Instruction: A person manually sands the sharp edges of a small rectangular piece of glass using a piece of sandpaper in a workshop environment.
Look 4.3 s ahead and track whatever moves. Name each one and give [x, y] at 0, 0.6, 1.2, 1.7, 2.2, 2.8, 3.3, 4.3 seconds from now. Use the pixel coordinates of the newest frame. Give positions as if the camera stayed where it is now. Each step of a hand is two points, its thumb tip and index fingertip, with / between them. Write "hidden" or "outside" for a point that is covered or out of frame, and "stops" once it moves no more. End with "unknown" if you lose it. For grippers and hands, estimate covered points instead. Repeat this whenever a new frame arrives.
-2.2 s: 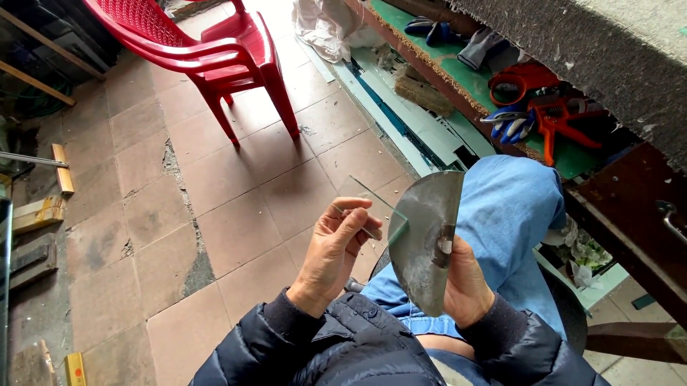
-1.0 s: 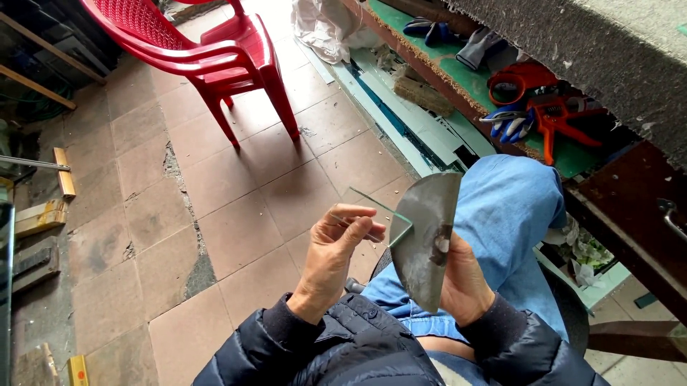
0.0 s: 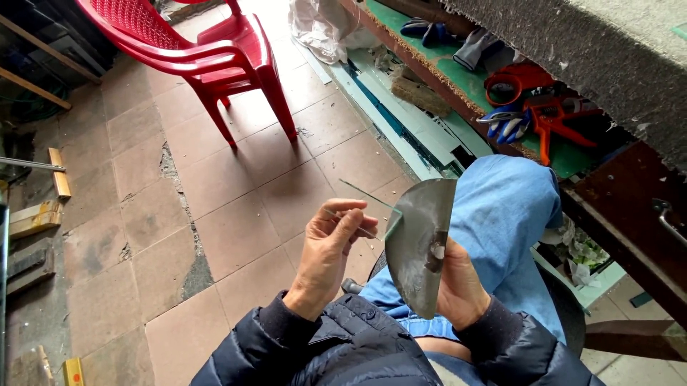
folded grey sandpaper disc: [420, 244] [382, 242] [378, 237] [387, 242] [380, 252] [381, 241] [409, 236] [401, 238]
rectangular clear glass piece: [366, 210] [358, 227] [356, 229] [354, 216] [348, 208] [356, 225] [363, 240] [363, 231]
left hand: [357, 216]/[363, 207] [353, 209]/[355, 204] [351, 210]/[352, 206] [349, 211]/[354, 208] [345, 209]/[355, 207] [361, 221]/[370, 221] [375, 235]/[380, 230] [371, 238]/[375, 235]
right hand: [432, 230]/[406, 228] [392, 243]/[396, 228] [389, 241]/[396, 227] [401, 236]/[402, 224] [387, 243]/[387, 237] [388, 236]/[393, 223] [420, 206]/[408, 206] [409, 216]/[402, 214]

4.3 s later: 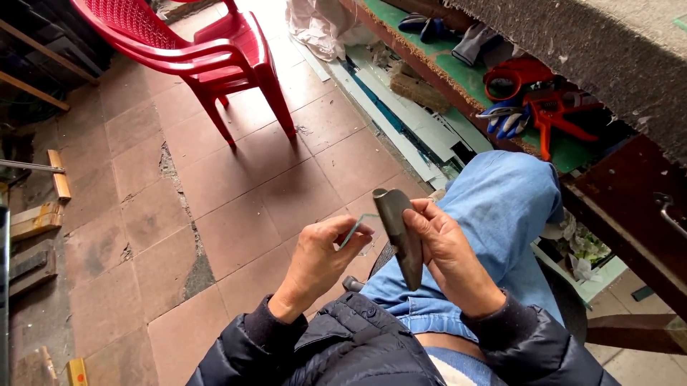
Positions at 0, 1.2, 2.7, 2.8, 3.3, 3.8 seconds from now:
folded grey sandpaper disc: [399, 236] [407, 248] [566, 204] outside outside outside
rectangular clear glass piece: [361, 229] [362, 233] hidden hidden outside outside
left hand: [368, 236]/[372, 233] [371, 227]/[373, 223] [406, 184]/[398, 163] [497, 114]/[493, 126] outside outside
right hand: [407, 213]/[400, 211] [417, 223]/[396, 229] [617, 180]/[589, 174] outside outside outside

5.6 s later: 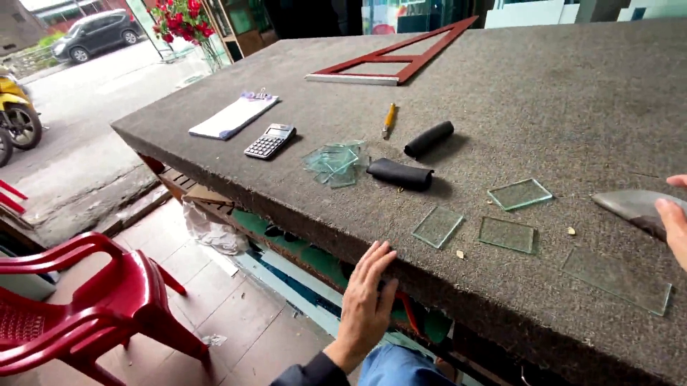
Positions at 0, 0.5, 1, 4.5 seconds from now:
folded grey sandpaper disc: [639, 209] [639, 209] [639, 209] outside
left hand: [392, 278]/[393, 252] [350, 172]/[341, 153] [346, 170]/[343, 158] unknown

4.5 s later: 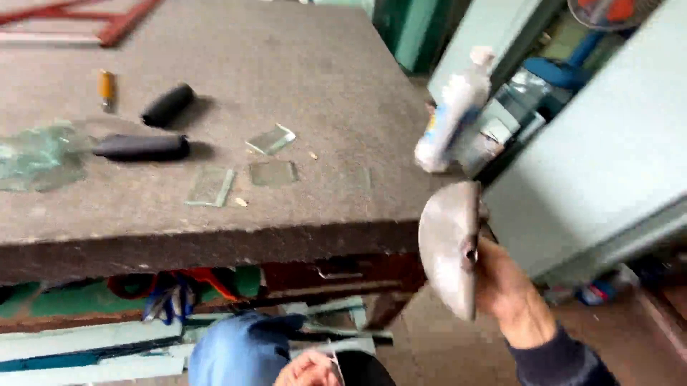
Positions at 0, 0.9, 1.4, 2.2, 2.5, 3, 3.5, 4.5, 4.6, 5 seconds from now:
folded grey sandpaper disc: [451, 247] outside outside outside outside outside outside outside outside outside
right hand: [459, 235]/[431, 234] [551, 383]/outside outside outside outside outside outside outside outside outside

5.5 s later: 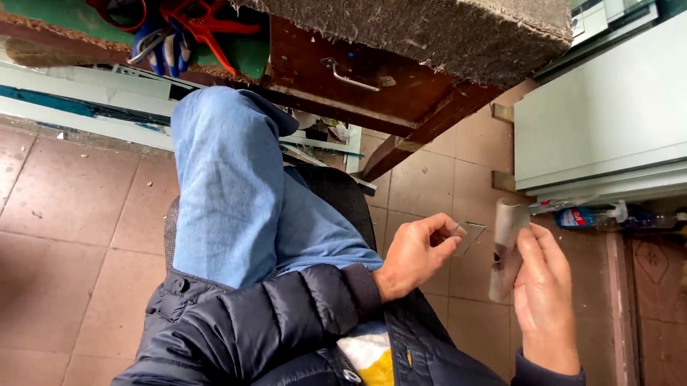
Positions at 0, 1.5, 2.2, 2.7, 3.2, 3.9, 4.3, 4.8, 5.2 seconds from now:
folded grey sandpaper disc: [507, 249] [481, 245] [497, 254] [510, 261] [497, 259] [491, 262] [495, 265] [500, 266] [526, 262]
small clear glass piece: [466, 237] [459, 241] [471, 248] [476, 262] [468, 245] [467, 240] [475, 252] [476, 251] [481, 250]
left hand: [456, 239]/[456, 244] [456, 238]/[457, 239] [466, 249]/[462, 251] [471, 261]/[468, 265] [459, 250]/[451, 250] [459, 242]/[452, 246] [453, 234]/[456, 252] [463, 239]/[458, 254] [467, 239]/[466, 246]
right hand: [524, 231]/[517, 231] [496, 228]/[487, 227] [514, 230]/[505, 236] [524, 240]/[510, 241] [508, 233]/[497, 232] [502, 237]/[491, 237] [507, 239]/[497, 240] [509, 247]/[497, 247] [534, 251]/[517, 238]

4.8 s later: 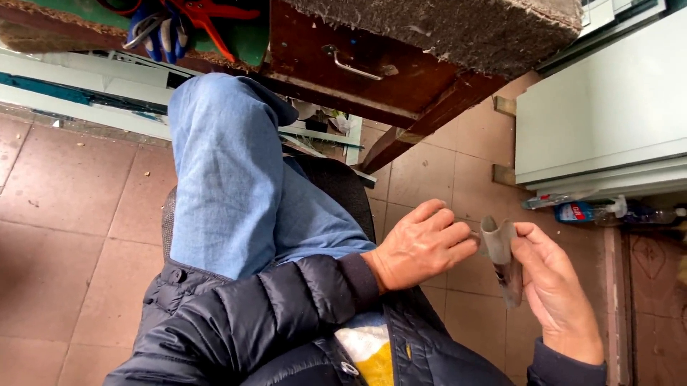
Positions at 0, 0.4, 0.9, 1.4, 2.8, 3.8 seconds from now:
folded grey sandpaper disc: [502, 258] [528, 255] [507, 251] [496, 255] [503, 263] [500, 253]
right hand: [512, 239]/[500, 239] [537, 243]/[520, 231] [529, 228]/[524, 246] [516, 229]/[506, 230] [516, 238]/[503, 243] [512, 225]/[502, 224]

